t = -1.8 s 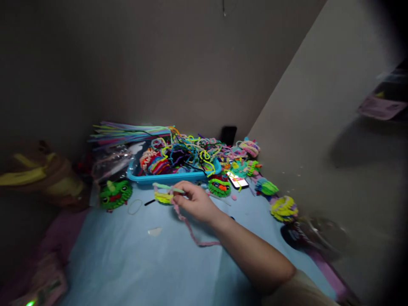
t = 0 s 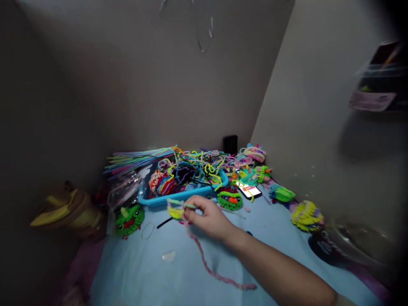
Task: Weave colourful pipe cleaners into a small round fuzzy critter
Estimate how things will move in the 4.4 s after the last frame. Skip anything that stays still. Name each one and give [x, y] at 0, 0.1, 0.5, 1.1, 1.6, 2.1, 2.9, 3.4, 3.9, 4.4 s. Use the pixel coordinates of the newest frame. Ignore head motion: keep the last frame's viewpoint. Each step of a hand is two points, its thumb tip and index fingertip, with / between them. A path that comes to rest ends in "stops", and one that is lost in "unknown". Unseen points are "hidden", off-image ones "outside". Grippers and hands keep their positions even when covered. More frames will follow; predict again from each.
yellow and pastel woven pipe cleaner critter: [177, 210] [179, 207] [175, 216] [174, 225] [174, 230] [176, 228] [178, 230] [178, 224] [180, 218] [175, 226]
long light pink pipe cleaner: [207, 267] [204, 271] [188, 279] [116, 245] [108, 257] [124, 243] [126, 242] [120, 237] [133, 244] [158, 259]
right hand: [181, 213]/[184, 220] [182, 211]/[185, 216] [179, 219]/[182, 223] [178, 226]/[182, 230] [176, 229]/[178, 227] [180, 226]/[182, 226] [178, 228]/[180, 228] [182, 222]/[184, 222] [184, 217]/[186, 216] [181, 224]/[182, 224]

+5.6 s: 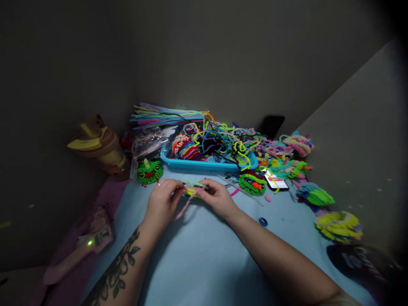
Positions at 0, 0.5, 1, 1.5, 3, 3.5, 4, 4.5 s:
long light pink pipe cleaner: [180, 213] [179, 215] hidden hidden [160, 236] [157, 234] [155, 228] [155, 188]
left hand: [183, 189]/[184, 190] [185, 192]/[188, 191] [193, 198]/[198, 194] [196, 202]/[204, 200] [189, 190]/[189, 189] [191, 192]/[191, 193] [191, 192]/[189, 190] [186, 187]/[186, 188]
right hand: [196, 192]/[195, 188] [194, 195]/[193, 192] [196, 193]/[192, 191] [195, 193]/[193, 191] [194, 195]/[194, 196] [195, 195]/[194, 195] [197, 191]/[198, 193] [200, 188]/[200, 190]

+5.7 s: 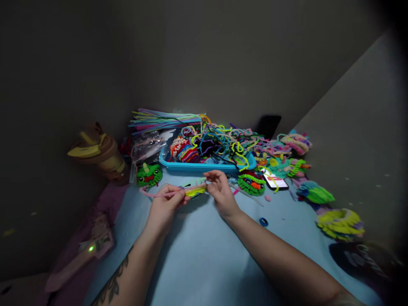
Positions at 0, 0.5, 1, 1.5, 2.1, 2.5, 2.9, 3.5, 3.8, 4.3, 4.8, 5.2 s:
yellow and pastel woven pipe cleaner critter: [194, 190] [192, 189] [193, 194] [192, 191] [197, 181] [193, 186] [188, 192] [189, 192] [191, 185] [194, 184] [197, 183] [191, 188]
long light pink pipe cleaner: [156, 195] [156, 200] [160, 191] [161, 183] [179, 203] [180, 207] [180, 209] [186, 203] [196, 205] [205, 205] [193, 205] [185, 228]
left hand: [187, 190]/[181, 192] [189, 196]/[186, 197] [183, 188]/[179, 189] [151, 181]/[153, 175] [176, 188]/[177, 184] [178, 189]/[180, 189] [179, 192]/[180, 192] [181, 194]/[184, 194] [193, 203]/[195, 194] [203, 217]/[211, 214] [191, 211]/[204, 208] [187, 194]/[183, 192]
right hand: [209, 183]/[209, 174] [197, 194]/[198, 195] [198, 191]/[197, 192] [203, 187]/[201, 188] [204, 185]/[204, 187] [200, 191]/[199, 192] [195, 201]/[193, 200] [197, 198]/[193, 204] [196, 195]/[192, 196] [199, 191]/[195, 190] [202, 188]/[199, 188] [199, 198]/[194, 198]

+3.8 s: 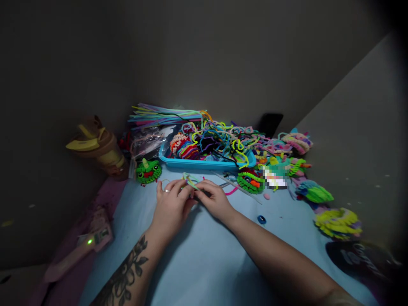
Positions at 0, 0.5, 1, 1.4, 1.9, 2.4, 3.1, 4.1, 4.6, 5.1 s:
yellow and pastel woven pipe cleaner critter: [191, 182] [193, 181] [196, 180] [190, 184] [190, 186] [190, 185] [189, 191] stops
long light pink pipe cleaner: [194, 201] [204, 201] [192, 201] [184, 224] [171, 202] [168, 195] [158, 184] [161, 181] [168, 182] [164, 183]
left hand: [192, 199]/[194, 190] [202, 213]/[209, 211] [190, 207]/[203, 205] [186, 190]/[182, 188] [186, 190]/[186, 189] [188, 193]/[187, 192] [178, 183]/[176, 187] [186, 187]/[179, 189] stops
right hand: [195, 191]/[191, 193] [198, 187]/[194, 187] [201, 185]/[198, 185] [197, 195]/[193, 195] [196, 196]/[193, 197] [198, 193]/[194, 193] [198, 188]/[200, 192] [199, 190]/[197, 189] [199, 189]/[200, 190] [197, 191]/[197, 192]

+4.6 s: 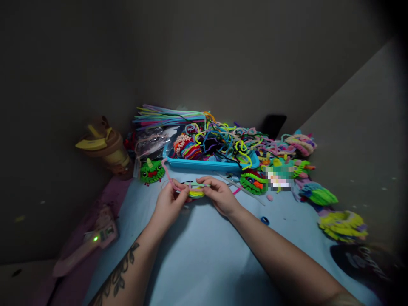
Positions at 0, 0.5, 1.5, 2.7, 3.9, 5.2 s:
yellow and pastel woven pipe cleaner critter: [196, 190] [195, 190] [199, 178] [193, 186] [191, 189] [190, 189]
long light pink pipe cleaner: [171, 181] [168, 182] [181, 197] [186, 202] stops
left hand: [191, 188]/[184, 191] [190, 188]/[184, 190] [177, 182]/[177, 176] [182, 188]/[187, 188] [183, 188]/[181, 189] [180, 185]/[181, 180]
right hand: [203, 188]/[204, 190] [200, 191]/[201, 192] [205, 184]/[205, 184] [196, 197]/[194, 196] [196, 196]/[191, 192] [197, 195]/[190, 194]

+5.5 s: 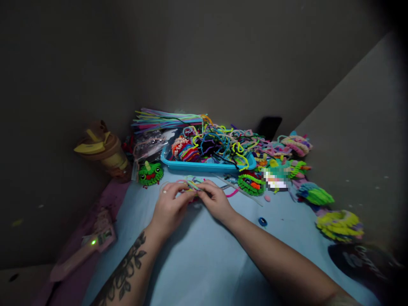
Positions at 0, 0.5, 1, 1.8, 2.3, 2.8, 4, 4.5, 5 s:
long light pink pipe cleaner: [193, 200] [208, 202] [193, 213] [184, 214] [171, 210] [169, 184] [172, 184] stops
left hand: [187, 196]/[195, 193] [206, 220]/[218, 216] [190, 192]/[184, 184] [187, 190]/[186, 187] [188, 191]/[185, 191] [184, 188]/[184, 190] [183, 185]/[176, 188] stops
right hand: [198, 191]/[191, 191] [199, 190]/[194, 189] [197, 193]/[194, 195] [195, 197]/[194, 198] [195, 195]/[194, 195] [201, 190]/[200, 191] [199, 193]/[203, 183] [200, 191]/[200, 187] [199, 193]/[196, 189]

